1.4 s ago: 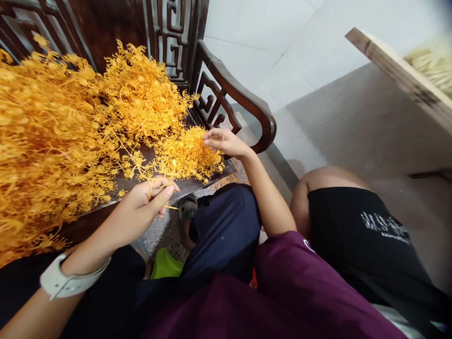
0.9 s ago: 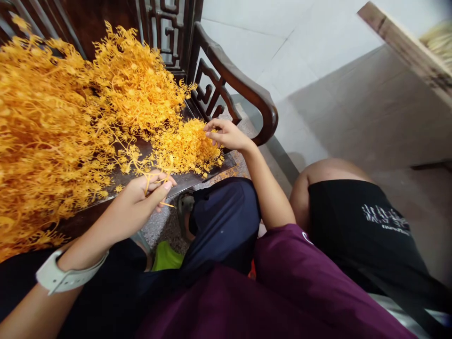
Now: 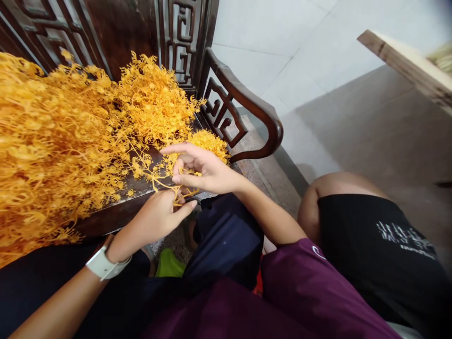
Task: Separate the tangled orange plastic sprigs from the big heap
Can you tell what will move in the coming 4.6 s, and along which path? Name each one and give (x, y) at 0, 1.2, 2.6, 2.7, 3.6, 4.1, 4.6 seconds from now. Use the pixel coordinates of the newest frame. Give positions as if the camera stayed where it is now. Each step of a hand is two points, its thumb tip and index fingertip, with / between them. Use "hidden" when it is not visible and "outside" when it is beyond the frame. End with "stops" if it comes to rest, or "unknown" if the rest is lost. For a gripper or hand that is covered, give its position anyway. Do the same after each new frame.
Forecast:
branched orange plastic sprig: (145, 167) (138, 169) (178, 140) (175, 146) (156, 158) (194, 201) (132, 155)
left hand: (194, 200)/(193, 199) (137, 162)/(144, 150) (162, 175)/(160, 165) (164, 175)/(163, 163) (152, 175)/(161, 174) (183, 200)/(185, 206) (111, 136)/(108, 148)
right hand: (175, 181)/(160, 152) (301, 122)/(297, 114) (186, 132)/(188, 138) (196, 145)/(193, 149) (177, 162)/(166, 146) (169, 198)/(170, 196) (178, 193)/(167, 188)

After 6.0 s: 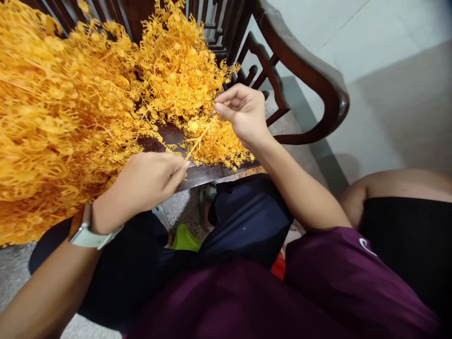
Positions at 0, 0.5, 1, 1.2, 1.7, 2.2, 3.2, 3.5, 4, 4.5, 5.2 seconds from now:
branched orange plastic sprig: (194, 146) (205, 198) (197, 164) (198, 174) (205, 159) (203, 147) (199, 170) (198, 165) (199, 166) (206, 171) (202, 171)
left hand: (189, 166)/(168, 181) (200, 195)/(182, 213) (191, 178)/(171, 195) (192, 175)/(170, 192) (190, 168)/(177, 181) (188, 161)/(182, 166) (204, 170)/(208, 178) (201, 170)/(198, 185) (202, 171)/(200, 182) (210, 177)/(200, 191) (214, 169)/(214, 179)
right hand: (209, 98)/(218, 101) (251, 73)/(257, 83) (247, 117)/(244, 116) (250, 123)/(241, 119) (229, 134)/(219, 123) (229, 145)/(217, 136) (233, 95)/(241, 102) (237, 108)/(245, 112) (236, 112)/(241, 113) (210, 157)/(207, 155) (209, 148)/(207, 155)

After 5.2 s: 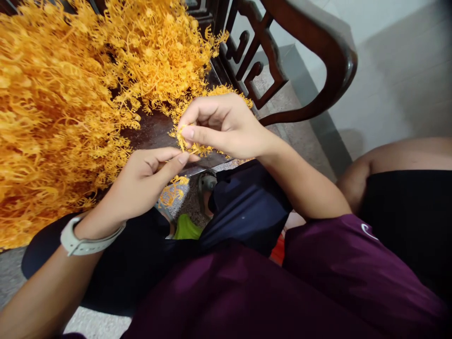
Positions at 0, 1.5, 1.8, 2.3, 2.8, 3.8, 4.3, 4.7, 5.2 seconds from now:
branched orange plastic sprig: (182, 160) (177, 159) (168, 170) (169, 163) (165, 155) (159, 182) (139, 178) (159, 179) (156, 181)
left hand: (196, 157)/(199, 168) (186, 167)/(181, 179) (188, 159)/(187, 170) (174, 145)/(178, 148) (183, 145)/(177, 140) (168, 161)/(161, 181) (151, 130)/(151, 145) (167, 145)/(150, 156) (155, 117)/(146, 146)
right hand: (180, 133)/(186, 141) (254, 99)/(247, 101) (254, 102)/(251, 105) (178, 145)/(178, 140) (167, 149)/(172, 149) (176, 163)/(182, 161) (208, 86)/(211, 84) (213, 119)/(206, 120) (199, 121)/(200, 125)

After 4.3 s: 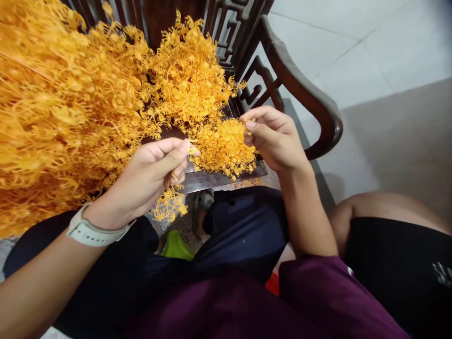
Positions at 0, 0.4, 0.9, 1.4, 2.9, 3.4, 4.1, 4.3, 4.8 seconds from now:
branched orange plastic sprig: (174, 186) (193, 190) (187, 191) (174, 156) (199, 169) (201, 161) (198, 177) (198, 181) (200, 173)
left hand: (195, 148)/(192, 159) (206, 162)/(189, 168) (202, 138)/(184, 158) (161, 102)/(149, 79) (198, 156)/(196, 162) (218, 165)/(208, 164) (199, 165)/(195, 169) (213, 167)/(199, 171) (208, 165)/(198, 164)
right hand: (243, 123)/(243, 121) (231, 145)/(224, 145) (225, 146)/(222, 148) (194, 177)/(199, 179) (219, 154)/(217, 147) (214, 170)/(217, 155) (207, 183)/(219, 175) (212, 185)/(223, 175) (210, 190)/(225, 171)

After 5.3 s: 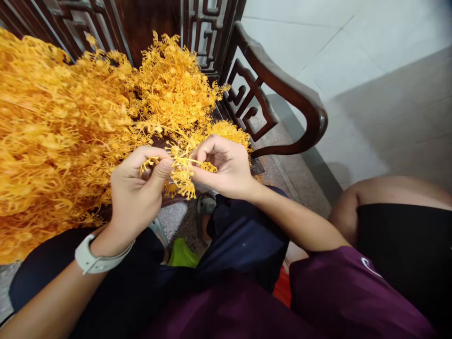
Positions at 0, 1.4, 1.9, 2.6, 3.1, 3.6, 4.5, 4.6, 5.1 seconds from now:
branched orange plastic sprig: (181, 168) (216, 176) (184, 175) (176, 180) (188, 188) (192, 188) (189, 180) (188, 180) (182, 179)
left hand: (178, 159)/(172, 164) (203, 201)/(210, 197) (182, 170)/(174, 164) (183, 186)/(178, 145) (194, 168)/(182, 157) (194, 166)/(187, 171) (190, 166)/(185, 170) stops
right hand: (181, 176)/(199, 164) (202, 138)/(222, 143) (185, 189)/(189, 184) (213, 143)/(209, 161) (185, 169)/(190, 159) (195, 160)/(197, 153) (196, 172)/(197, 173) (195, 168)/(198, 169) (185, 179)/(190, 166)

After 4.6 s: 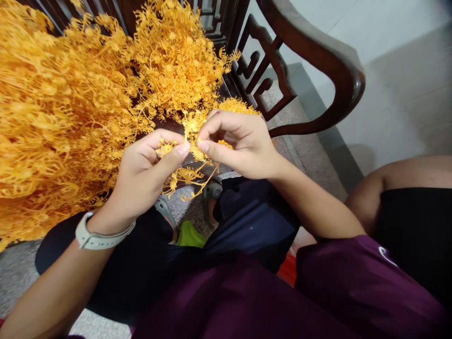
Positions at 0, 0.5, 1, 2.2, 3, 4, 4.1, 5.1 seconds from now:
branched orange plastic sprig: (191, 162) (184, 161) (189, 178) (214, 226) (197, 208) (191, 173) (190, 172) (186, 175)
left hand: (191, 146)/(189, 151) (191, 146)/(186, 151) (194, 159)/(186, 165) (204, 191)/(193, 205) (192, 160)/(178, 181) (197, 150)/(196, 160) (198, 153)/(196, 160) (193, 160)/(194, 177)
right hand: (197, 147)/(202, 150) (186, 160)/(192, 147) (195, 172)/(195, 158) (225, 202)/(220, 185) (215, 185)/(209, 173) (242, 107)/(242, 107) (242, 105)/(240, 104) (193, 158)/(203, 161)

